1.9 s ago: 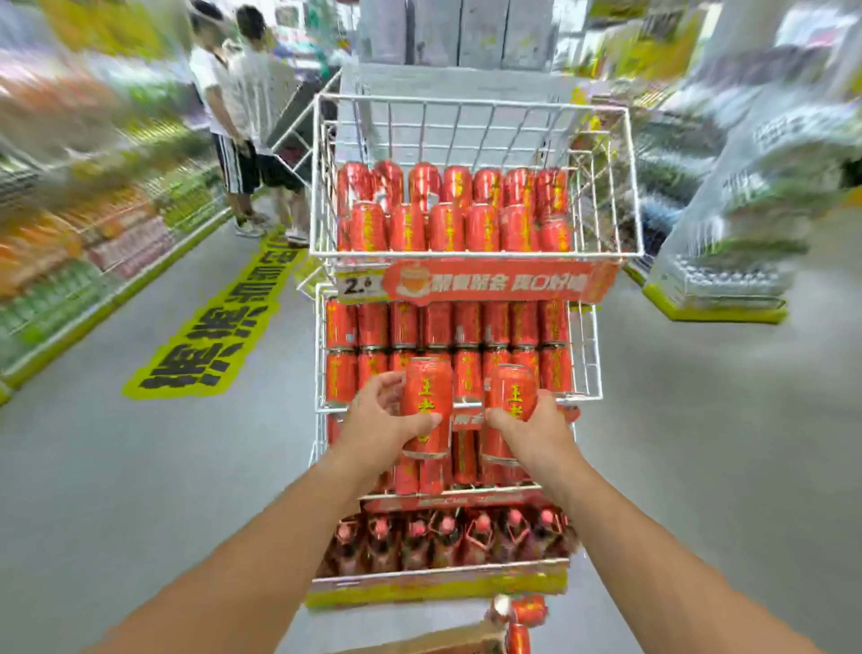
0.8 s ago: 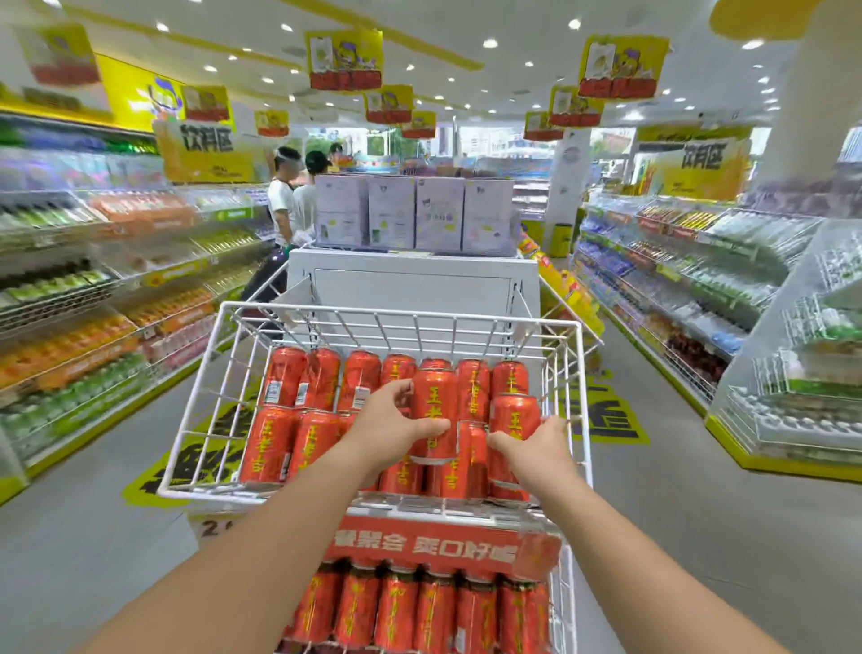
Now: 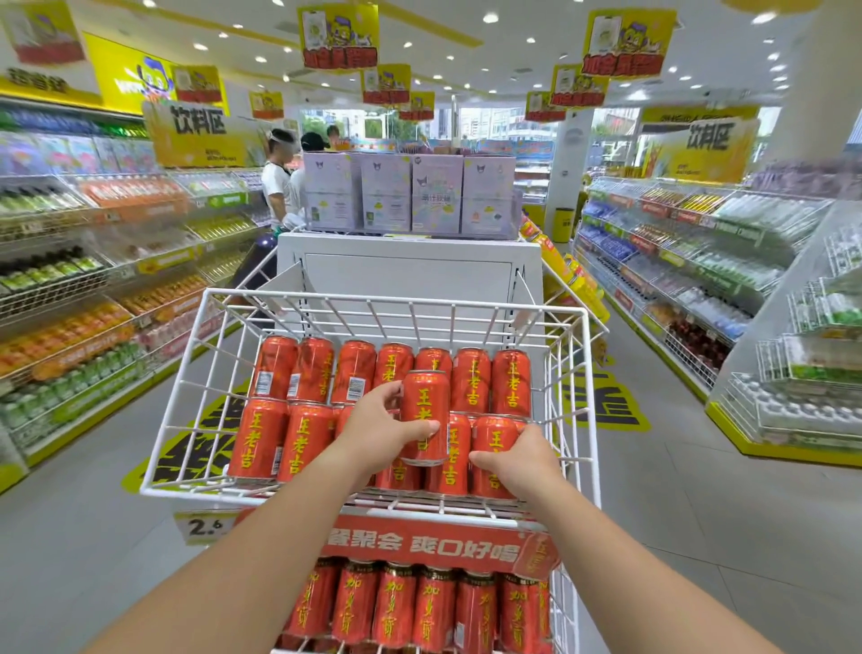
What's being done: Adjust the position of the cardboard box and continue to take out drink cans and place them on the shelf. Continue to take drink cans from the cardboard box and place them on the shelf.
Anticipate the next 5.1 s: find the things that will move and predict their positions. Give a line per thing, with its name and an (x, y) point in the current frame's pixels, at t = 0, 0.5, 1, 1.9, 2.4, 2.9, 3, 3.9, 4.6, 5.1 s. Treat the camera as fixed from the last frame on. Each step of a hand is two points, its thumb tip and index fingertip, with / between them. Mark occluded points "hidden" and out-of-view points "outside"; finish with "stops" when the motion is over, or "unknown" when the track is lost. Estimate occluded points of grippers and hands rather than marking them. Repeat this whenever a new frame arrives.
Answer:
red herbal tea can: (426, 417) (342, 376) (289, 358) (274, 356) stops
left hand: (437, 427)/(418, 391) (351, 391)/(335, 357) (297, 369)/(287, 345) (288, 398)/(253, 349) (229, 523)/(222, 450) outside outside outside outside outside
right hand: (465, 453)/(507, 435) (423, 443)/(464, 371) (377, 451)/(420, 397) (372, 456)/(414, 411) (260, 502)/(326, 422) outside/(294, 643) outside outside outside outside

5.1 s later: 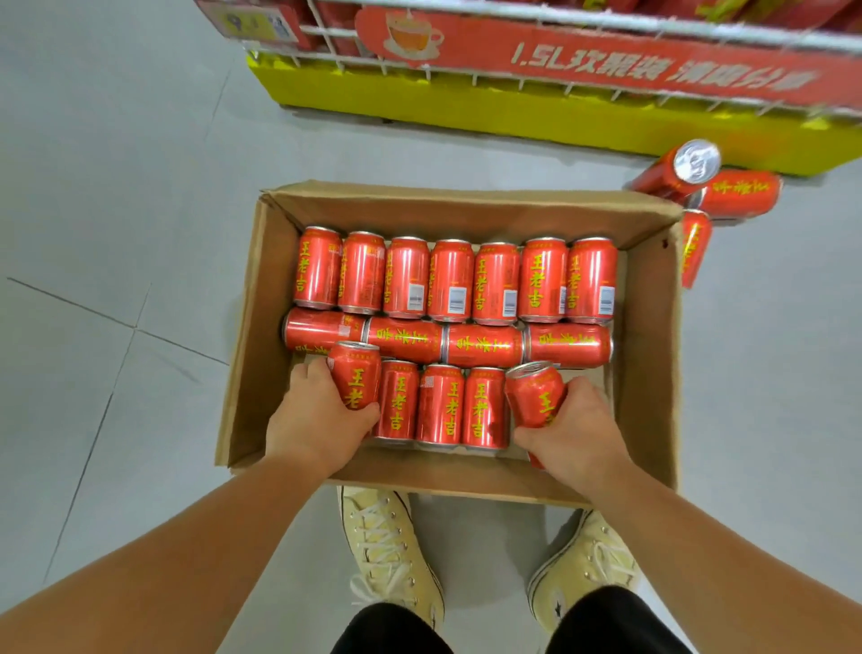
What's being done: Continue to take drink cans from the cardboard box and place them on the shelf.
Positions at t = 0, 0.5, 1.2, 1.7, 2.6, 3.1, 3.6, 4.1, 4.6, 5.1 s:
red herbal tea can: (354, 380) (334, 127) hidden hidden hidden hidden hidden hidden hidden hidden
red herbal tea can: (536, 402) (822, 206) hidden hidden hidden hidden hidden hidden hidden hidden
left hand: (383, 398)/(337, 358) (482, 239)/(334, 137) unknown
right hand: (507, 438)/(545, 398) (663, 334)/(783, 218) unknown

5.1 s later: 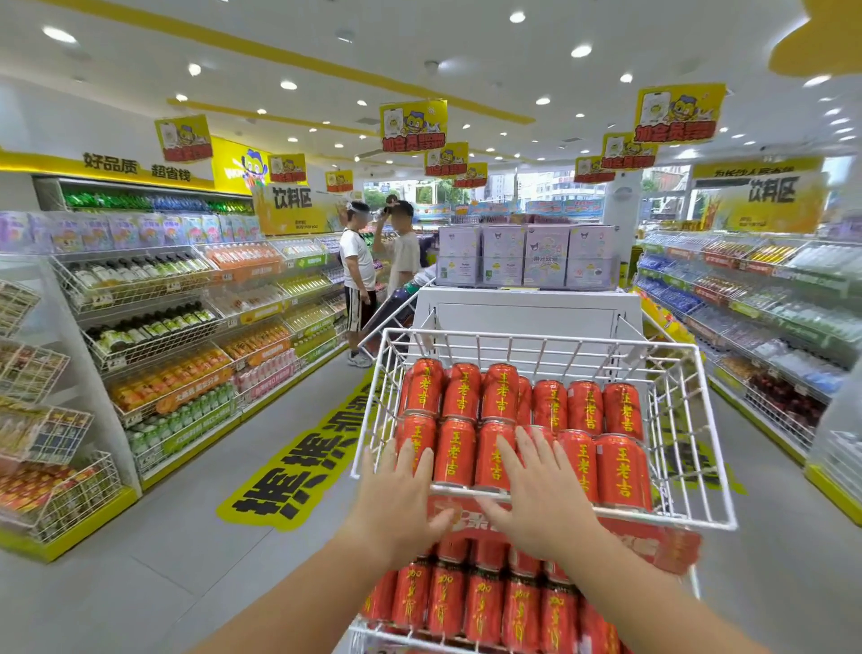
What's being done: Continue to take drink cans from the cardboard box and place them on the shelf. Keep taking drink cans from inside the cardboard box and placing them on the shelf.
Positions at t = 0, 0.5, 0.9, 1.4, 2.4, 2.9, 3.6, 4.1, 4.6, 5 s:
red herbal tea can: hidden hidden outside outside outside outside outside outside outside (461, 474)
red herbal tea can: hidden hidden outside outside outside outside outside outside outside (579, 483)
left hand: (456, 504)/(429, 441) outside/(403, 579) outside outside outside outside outside outside outside (485, 495)/(461, 476)
right hand: (477, 490)/(499, 430) outside/(493, 579) outside outside outside outside outside outside outside/(540, 639) (556, 487)/(594, 449)

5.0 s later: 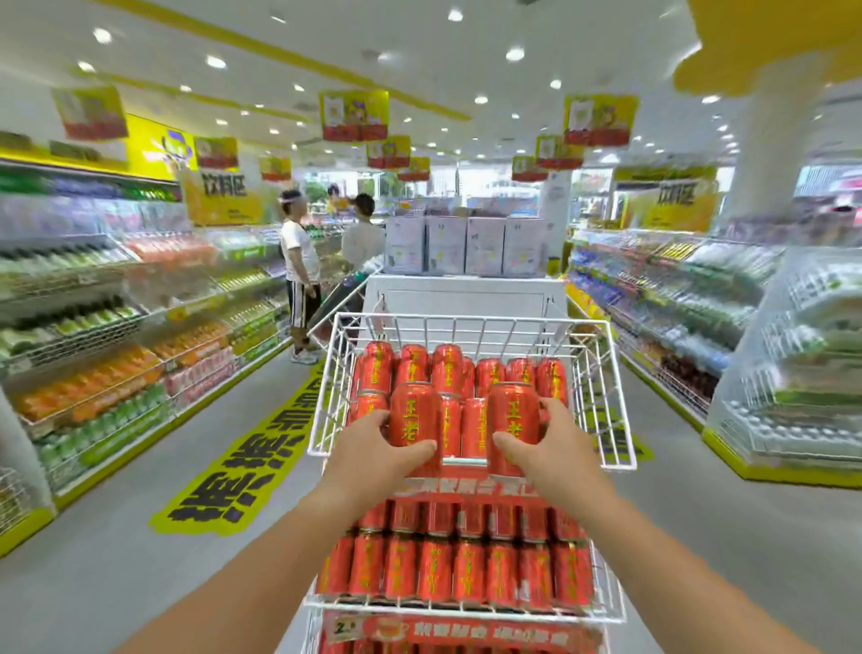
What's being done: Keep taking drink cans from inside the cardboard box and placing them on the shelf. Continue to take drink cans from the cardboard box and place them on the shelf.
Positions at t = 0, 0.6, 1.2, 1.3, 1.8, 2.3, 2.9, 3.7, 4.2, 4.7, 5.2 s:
red herbal tea can: (415, 429) (484, 353) (490, 363) stops
red herbal tea can: (513, 429) (532, 357) (516, 369) stops
left hand: (436, 444)/(415, 430) (500, 364)/(483, 362) (503, 370)/(479, 372) (502, 371)/(477, 368) (496, 371)/(474, 366) (501, 384)/(469, 350) (458, 447)/(424, 390) outside outside outside outside
right hand: (494, 433)/(525, 403) (520, 361)/(537, 354) (505, 367)/(520, 365) (503, 368)/(520, 366) (502, 368)/(528, 356) (513, 375)/(532, 349) (495, 428)/(523, 383) outside outside outside outside

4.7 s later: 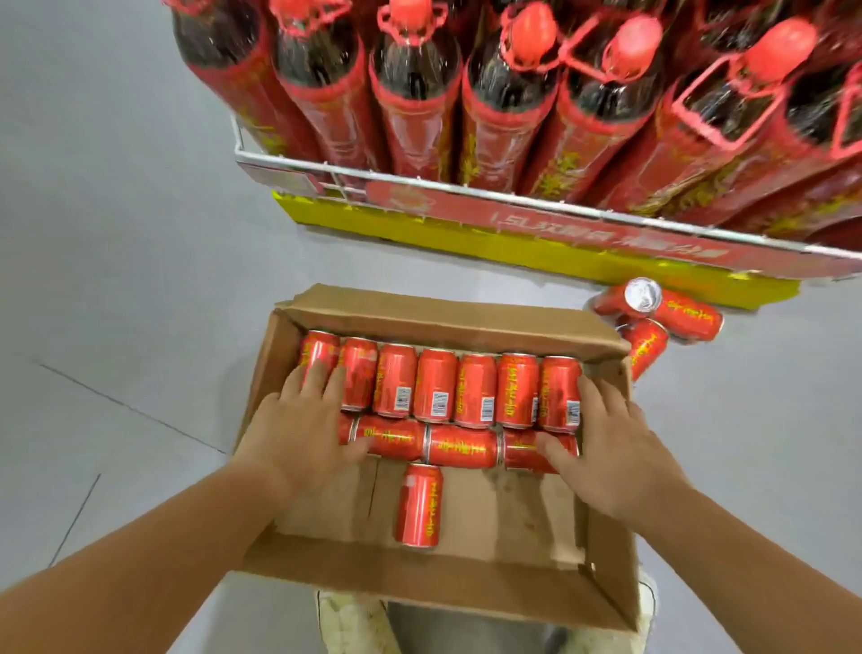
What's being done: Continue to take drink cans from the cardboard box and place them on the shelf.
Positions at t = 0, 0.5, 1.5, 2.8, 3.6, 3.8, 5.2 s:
red herbal tea can: (318, 356) (320, 357) (355, 359) hidden hidden hidden hidden
left hand: (380, 428)/(342, 355) (328, 378)/(304, 359) (377, 384)/(347, 373) unknown
right hand: (537, 431)/(573, 374) (536, 411)/(570, 401) (544, 403)/(569, 377) unknown

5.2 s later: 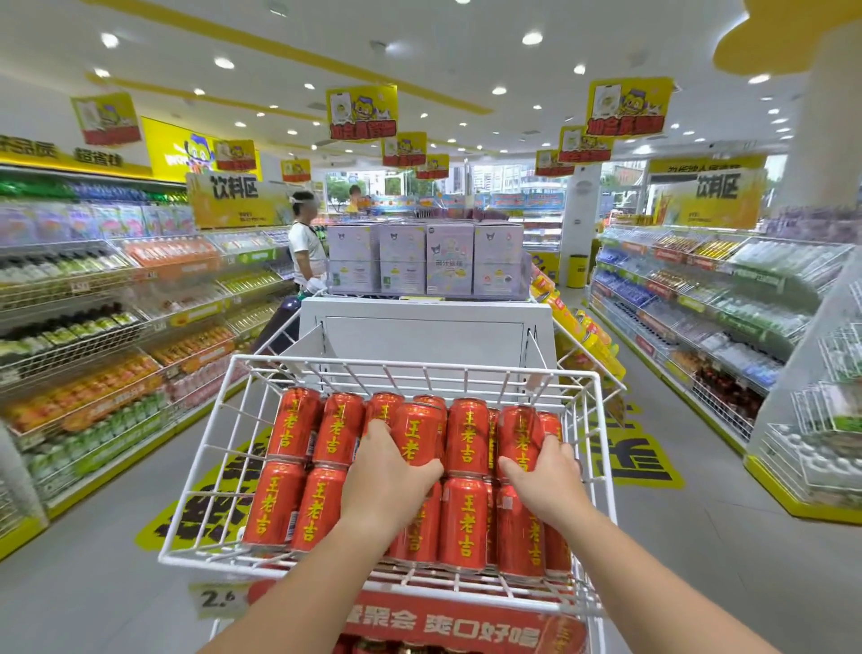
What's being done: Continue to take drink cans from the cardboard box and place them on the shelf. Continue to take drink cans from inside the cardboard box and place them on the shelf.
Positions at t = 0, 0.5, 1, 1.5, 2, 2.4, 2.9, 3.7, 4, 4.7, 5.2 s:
red herbal tea can: (419, 444) (417, 471) (358, 488) (258, 494) (243, 489) (234, 493) (227, 499) (227, 499) hidden hidden hidden
left hand: (439, 456)/(396, 434) (444, 486)/(399, 464) (381, 511)/(344, 489) (274, 514)/(244, 507) (263, 497)/(223, 493) (260, 511)/(205, 474) (252, 592)/(222, 518) outside outside outside outside
right hand: (501, 456)/(543, 441) (489, 494)/(533, 430) (444, 520)/(482, 447) (357, 507)/(406, 440) (349, 492)/(391, 425) (339, 504)/(384, 434) (308, 584)/(360, 495) outside outside outside outside

